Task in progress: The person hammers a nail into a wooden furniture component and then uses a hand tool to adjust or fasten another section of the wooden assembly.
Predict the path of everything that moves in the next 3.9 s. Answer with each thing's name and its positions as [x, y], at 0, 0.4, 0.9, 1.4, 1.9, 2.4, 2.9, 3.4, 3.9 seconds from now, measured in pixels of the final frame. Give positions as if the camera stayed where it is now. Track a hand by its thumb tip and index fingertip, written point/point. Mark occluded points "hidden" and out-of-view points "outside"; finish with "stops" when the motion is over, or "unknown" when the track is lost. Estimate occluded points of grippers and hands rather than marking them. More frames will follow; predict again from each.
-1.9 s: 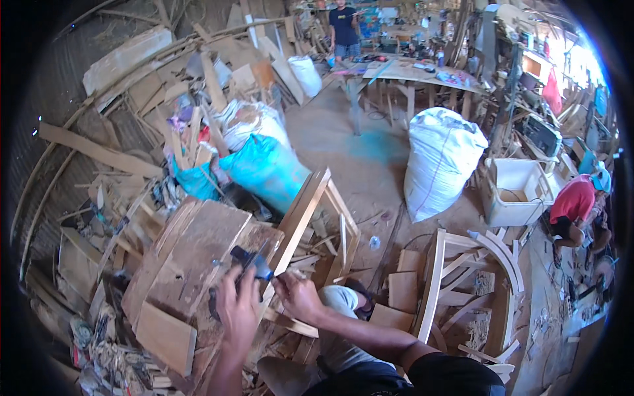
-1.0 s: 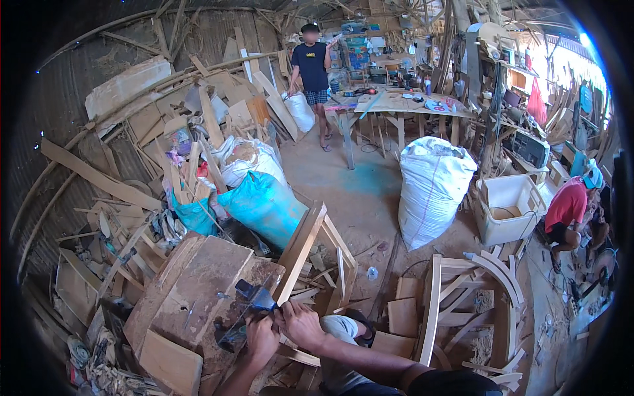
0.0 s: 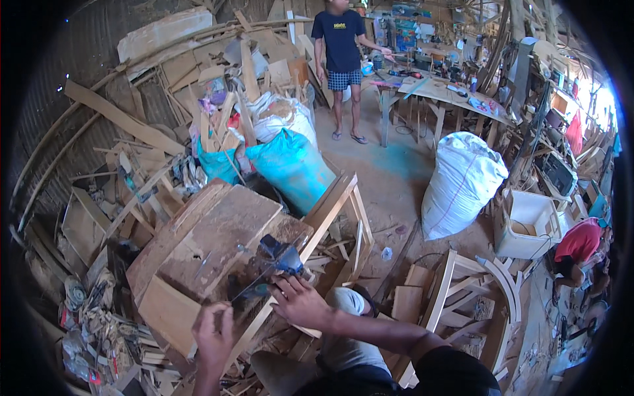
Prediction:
file with long wooden handle: hidden hidden hidden hidden [407, 81] [407, 81] [434, 133] [244, 240] [245, 281]
left hand: [229, 312]/[225, 309] [203, 340]/[201, 340] [210, 337]/[204, 337] [213, 336]/[209, 336] [211, 336]/[207, 337] [212, 336]/[209, 336] [215, 338]/[209, 336] [274, 263]/[287, 233] [285, 281]/[268, 267]
right hand: [276, 304]/[272, 286] [324, 249]/[322, 240] [377, 185]/[377, 179] [398, 131]/[404, 127] [396, 138]/[401, 132] [400, 129]/[398, 142] [409, 136]/[399, 135] [319, 261]/[317, 271] [325, 270]/[319, 267]

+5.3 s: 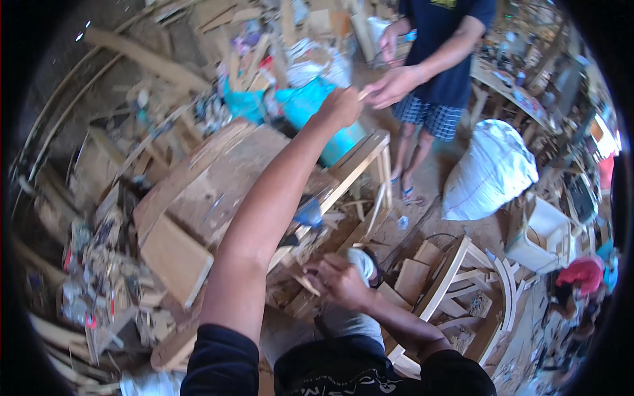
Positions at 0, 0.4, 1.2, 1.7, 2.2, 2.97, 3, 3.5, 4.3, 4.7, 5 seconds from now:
claw hammer with blue-black grip: [289, 240] [289, 240] [336, 295] [419, 262] [411, 239] [369, 212] [372, 210] [410, 238] [397, 224] [373, 221] [377, 219]
file with long wooden handle: [365, 93] [415, 106] hidden hidden hidden hidden hidden hidden hidden hidden hidden
thin nail-like metal rod: hidden hidden [270, 173] [322, 175] [325, 182] [328, 190] [329, 190] [310, 175] [327, 192] stops
left hand: [361, 103]/[353, 99] [222, 150]/[219, 147] [272, 174]/[277, 164] [324, 182]/[330, 180] [320, 192]/[326, 191] [322, 197]/[327, 194] [322, 197]/[327, 194] [311, 185]/[315, 185] [318, 202]/[323, 195] stops
right hand: [312, 277]/[310, 266] [298, 279]/[293, 258] [343, 315]/[344, 299] [418, 275]/[416, 273] [407, 250]/[412, 232] [366, 221]/[382, 203] [367, 220]/[382, 202] [410, 246]/[413, 248] [386, 230]/[398, 211] [370, 226]/[379, 211] [371, 226]/[382, 206]

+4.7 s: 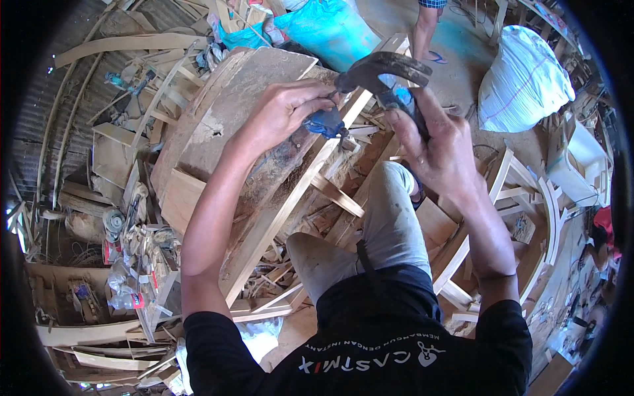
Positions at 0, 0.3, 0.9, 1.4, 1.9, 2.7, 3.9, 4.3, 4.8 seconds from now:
claw hammer with blue-black grip: [394, 91] [400, 86] [393, 89] [452, 141] [444, 135] [403, 80] [424, 99] [404, 89] [459, 146]
thin nail-like metal rod: [333, 94] [332, 93] [329, 93] [323, 92] [330, 69] [336, 85] [336, 91] [335, 92] [294, 84]
left hand: [324, 104]/[331, 97] [323, 104]/[330, 98] [319, 101]/[327, 94] [318, 101]/[325, 97] [329, 81]/[336, 78] [329, 95]/[334, 88] [325, 102]/[332, 96] [324, 104]/[330, 98] [299, 92]/[306, 86]
right hand: [396, 116]/[404, 96] [397, 115]/[407, 88] [394, 119]/[407, 106] [452, 153]/[451, 167] [445, 148]/[444, 160] [393, 107]/[408, 82] [410, 121]/[421, 97] [400, 110]/[409, 97] [458, 160]/[458, 171]

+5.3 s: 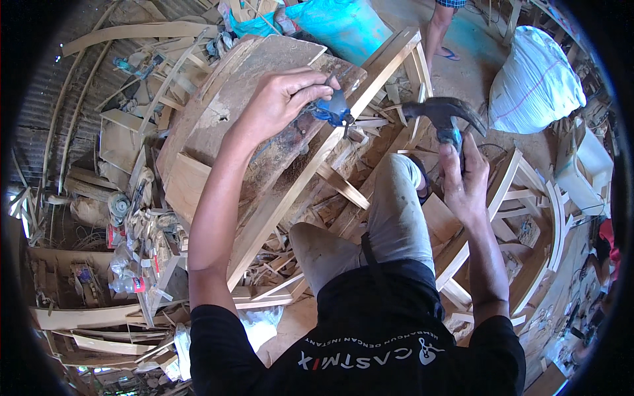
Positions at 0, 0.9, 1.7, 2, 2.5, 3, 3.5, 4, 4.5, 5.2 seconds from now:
claw hammer with blue-black grip: [447, 127] [409, 97] [360, 193] [373, 162] [268, 150] [261, 150] stops
thin nail-like metal rod: [328, 81] [335, 90] hidden hidden [220, 120] [212, 158] [210, 157] [214, 154] [209, 158] [214, 155]
left hand: [326, 91]/[330, 85] [326, 102]/[334, 89] [259, 107]/[257, 101] [279, 133]/[276, 130] [220, 126]/[219, 126] [207, 164]/[206, 166] [206, 165]/[205, 166] [208, 164]/[207, 165] [202, 169]/[201, 170] [209, 164]/[207, 166]
right hand: [443, 146]/[445, 145] [395, 125]/[412, 109] [367, 207]/[365, 183] [381, 177]/[380, 155] [283, 162]/[285, 147] [467, 16]/[448, 22] [461, 20]/[449, 28] [459, 16]/[448, 26] [446, 15]/[436, 26] [457, 18]/[450, 32]

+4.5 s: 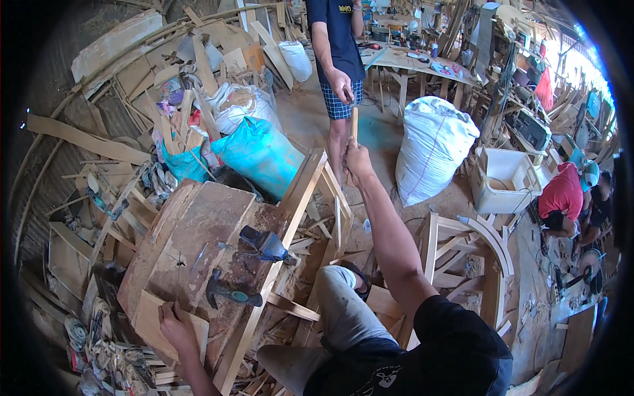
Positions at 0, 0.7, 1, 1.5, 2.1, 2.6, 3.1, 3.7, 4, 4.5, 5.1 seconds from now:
file with long wooden handle: [354, 134] [362, 132] [366, 131] [364, 137] [359, 129] [327, 111] [289, 89] [258, 142] [215, 200] [184, 269] [192, 287]
metal pincers with reddish handles: [348, 95] [348, 95] [348, 95] [348, 95] [348, 95] [348, 95] [348, 95] [286, 121] [317, 197] [320, 262] [314, 289]
thin nail-like metal rod: [177, 296] [182, 292] [180, 293] [179, 294] [179, 306] [180, 316] stops
left hand: [175, 305]/[173, 306] [180, 302]/[178, 303] [179, 303]/[177, 305] [177, 305]/[175, 306] [178, 279]/[165, 268] [328, 118]/[319, 125] [286, 101]/[272, 109] [251, 167]/[238, 177] [207, 224]/[189, 215] [187, 267]/[191, 249] [197, 269]/[213, 262]
right hand: [350, 137]/[344, 149] [359, 135]/[356, 149] [362, 136]/[365, 147] [364, 145]/[358, 158] [353, 135]/[344, 150] [315, 140]/[317, 141] [329, 111]/[337, 80] [294, 123]/[280, 93] [329, 207]/[314, 192] [327, 271]/[310, 269] [319, 300]/[305, 304]

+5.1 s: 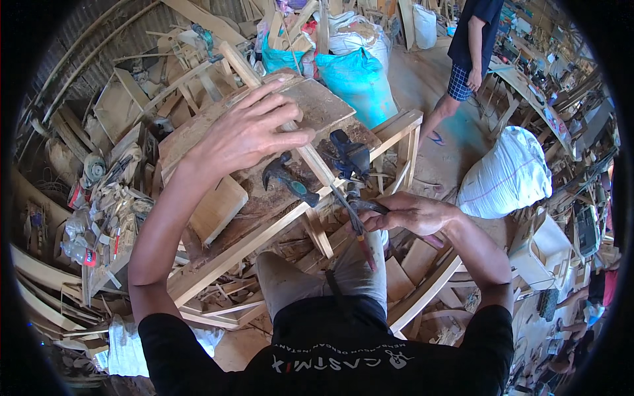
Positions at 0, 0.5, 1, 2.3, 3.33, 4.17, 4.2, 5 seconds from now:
file with long wooden handle: [293, 137] [284, 139] [287, 141] [286, 132] [295, 112] [340, 122] [340, 123] [367, 121]
metal pincers with reddish handles: [372, 216] [389, 224] [396, 231] [385, 206] [387, 202] [392, 222] [394, 222] [399, 218]
left hand: [281, 135]/[304, 136] [266, 142]/[280, 126] [264, 141]/[285, 127] [228, 81]/[264, 107] [233, 67]/[279, 86] [305, 57]/[331, 88] [308, 58]/[335, 89] [349, 63]/[372, 95]
right hand: [377, 226]/[358, 224] [401, 231]/[383, 234] [402, 238]/[383, 240] [387, 218]/[395, 211] [395, 218]/[402, 200] [383, 224]/[367, 223] [379, 226]/[362, 226] [386, 219]/[388, 236]

